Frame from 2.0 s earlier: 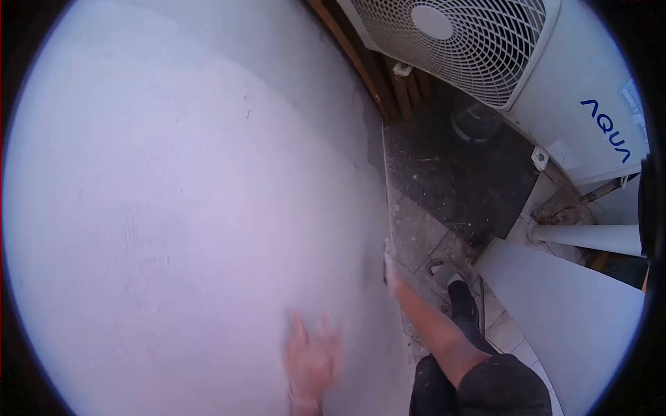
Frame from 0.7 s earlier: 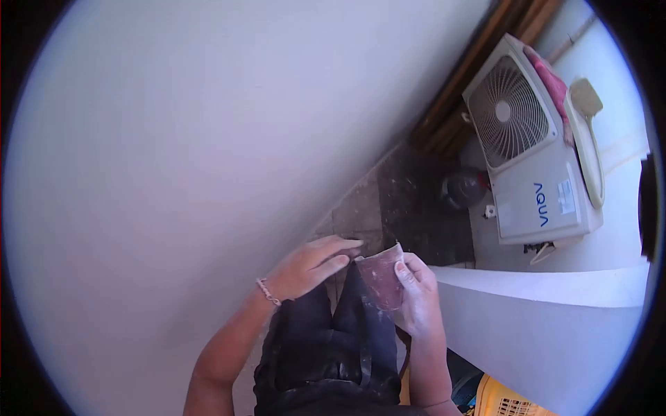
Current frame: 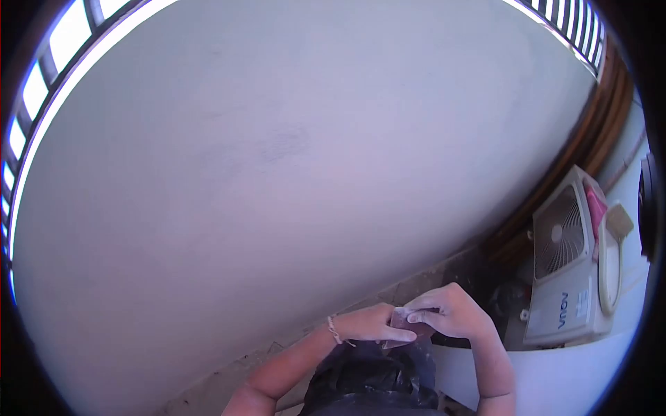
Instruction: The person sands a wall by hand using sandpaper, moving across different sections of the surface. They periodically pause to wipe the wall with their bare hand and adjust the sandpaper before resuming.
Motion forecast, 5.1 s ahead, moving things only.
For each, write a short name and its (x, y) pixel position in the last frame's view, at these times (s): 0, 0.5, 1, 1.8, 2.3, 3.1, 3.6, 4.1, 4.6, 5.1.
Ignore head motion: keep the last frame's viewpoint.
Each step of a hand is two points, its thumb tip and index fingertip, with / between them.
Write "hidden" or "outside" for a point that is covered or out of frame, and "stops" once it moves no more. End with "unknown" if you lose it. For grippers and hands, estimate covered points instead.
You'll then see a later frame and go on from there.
reddish-brown sandpaper sheet: (409, 327) (389, 295) (354, 298) (267, 365) outside outside hidden hidden outside hidden
left hand: (407, 340)/(404, 334) (396, 311)/(403, 292) (364, 305)/(361, 297) (278, 364)/(263, 357) outside/(207, 415) outside unknown
right hand: (413, 317)/(407, 310) (396, 294)/(396, 286) (347, 279)/(350, 278) (297, 351)/(295, 344) (231, 401)/(230, 393) outside unknown

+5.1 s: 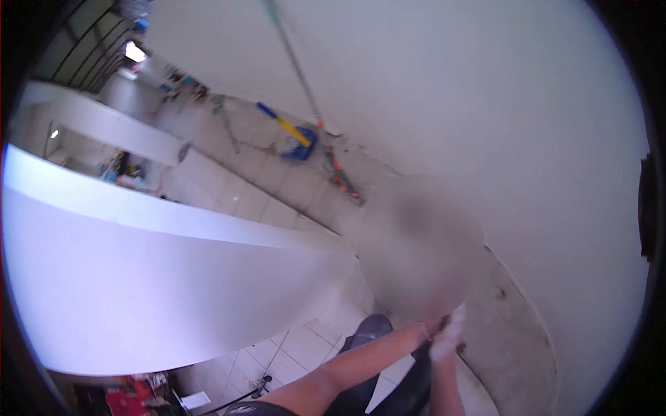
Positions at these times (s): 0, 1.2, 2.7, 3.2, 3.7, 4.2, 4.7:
reddish-brown sandpaper sheet: hidden (446, 239) (457, 151) (494, 181) (462, 159) (436, 150) (499, 174)
left hand: (452, 279)/(463, 278) (444, 223)/(458, 229) (435, 223)/(441, 225) (434, 234)/(442, 236) (427, 244)/(435, 247) (426, 232)/(432, 234) (417, 228)/(423, 229)
right hand: (464, 296)/(458, 275) (431, 244)/(450, 227) (445, 164)/(430, 146) (482, 193)/(465, 174) (452, 176)/(438, 158) (428, 155)/(412, 144) (479, 167)/(470, 151)

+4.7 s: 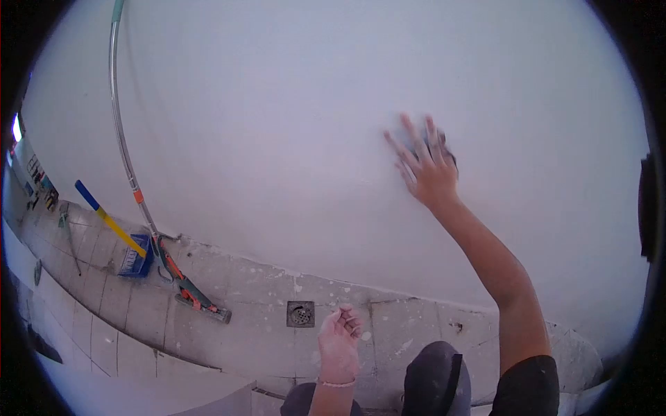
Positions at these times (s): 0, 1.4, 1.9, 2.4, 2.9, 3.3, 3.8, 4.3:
reddish-brown sandpaper sheet: (437, 154) (352, 230) (446, 168) (435, 264) (470, 193) (437, 234) (548, 249) (520, 239)
left hand: (336, 312)/(346, 309) (393, 338)/(377, 330) (371, 332)/(356, 325) (365, 343)/(348, 331) (418, 352)/(403, 340) (370, 378)/(362, 362) (373, 366)/(374, 350) (504, 208)/(527, 184)
right hand: (399, 167)/(383, 140) (361, 241)/(334, 233) (424, 190)/(416, 165) (434, 269)/(416, 265) (443, 197)/(457, 177) (423, 234)/(426, 218) (545, 241)/(557, 243) (510, 236)/(526, 231)

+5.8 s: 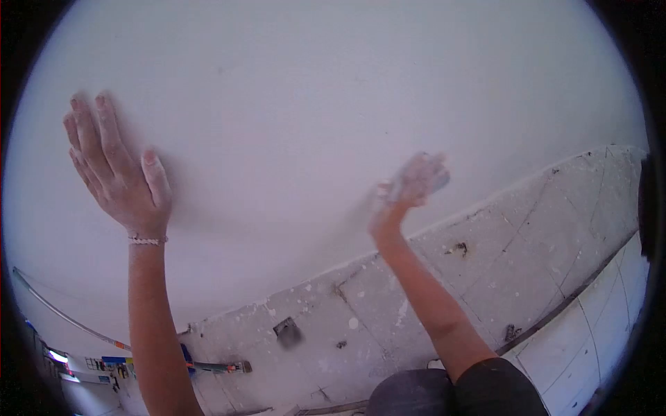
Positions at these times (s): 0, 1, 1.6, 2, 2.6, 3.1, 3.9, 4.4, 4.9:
reddish-brown sandpaper sheet: (418, 180) (438, 144) (354, 150) (366, 116) (278, 187) (259, 196) (378, 46) (355, 81) (409, 172)
left hand: (148, 143)/(110, 91) (169, 168)/(132, 111) (157, 191)/(149, 141) (142, 200)/(155, 163) (143, 205)/(162, 190) (141, 213)/(149, 194) (84, 266)/(73, 243) (52, 229)/(41, 201) (253, 19)/outside
right hand: (378, 182)/(405, 155) (388, 157)/(395, 121) (329, 179)/(307, 160) (331, 156)/(296, 140) (282, 199)/(243, 203) (266, 206)/(227, 223) (323, 110)/(260, 75) (349, 108)/(297, 94) (384, 176)/(367, 158)

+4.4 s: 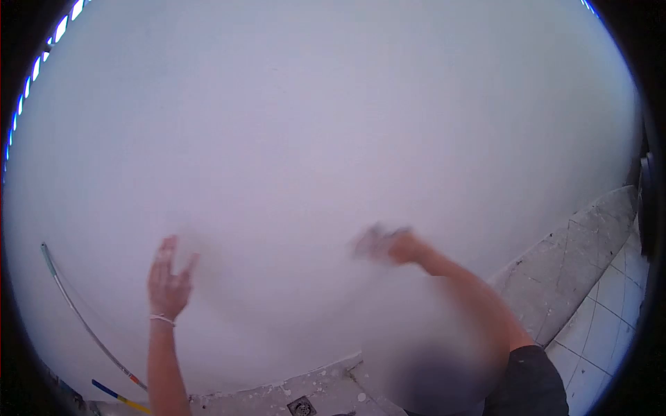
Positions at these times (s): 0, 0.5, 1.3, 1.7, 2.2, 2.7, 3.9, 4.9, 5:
reddish-brown sandpaper sheet: (382, 241) (403, 283) (475, 237) (440, 277) (447, 226) (476, 228) (447, 242) (462, 227) (419, 255)
left hand: (184, 273)/(196, 253) (359, 223)/(363, 191) unknown
right hand: (378, 253)/(358, 246) (389, 286)/(381, 276) (471, 230)/(480, 229) (428, 283)/(424, 274) (425, 237)/(441, 221) (465, 233)/(476, 224) (434, 257)/(450, 239) (441, 242)/(450, 224) (420, 264)/(419, 249)

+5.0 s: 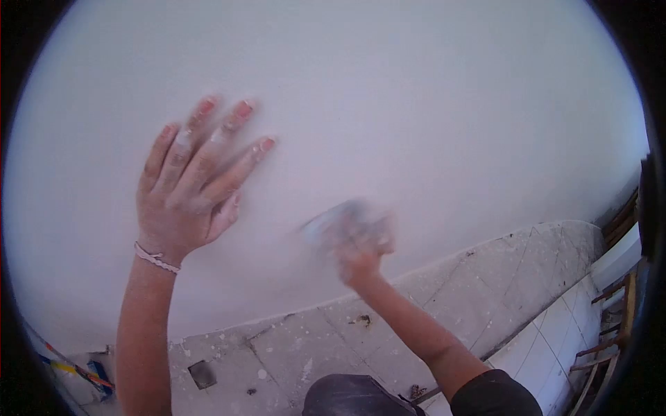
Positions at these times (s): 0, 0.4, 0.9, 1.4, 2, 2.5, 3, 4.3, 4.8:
reddish-brown sandpaper sheet: (346, 228) (421, 197) (345, 190) (400, 184) (424, 228) (424, 220) (420, 227) (459, 231) (461, 236)
left hand: (229, 179)/(257, 140) (202, 202)/(223, 159) (185, 210)/(202, 169) (191, 207)/(190, 157) (366, 197)/(400, 170) (362, 205)/(395, 188) (361, 208)/(395, 192) (352, 211)/(392, 195) (354, 212)/(392, 199)
right hand: (345, 240)/(348, 218) (384, 210)/(408, 186) (330, 225)/(337, 192) (380, 208)/(390, 177) (406, 231)/(424, 210) (412, 223)/(436, 207) (411, 225)/(427, 210) (444, 218)/(466, 214) (463, 222)/(471, 225)

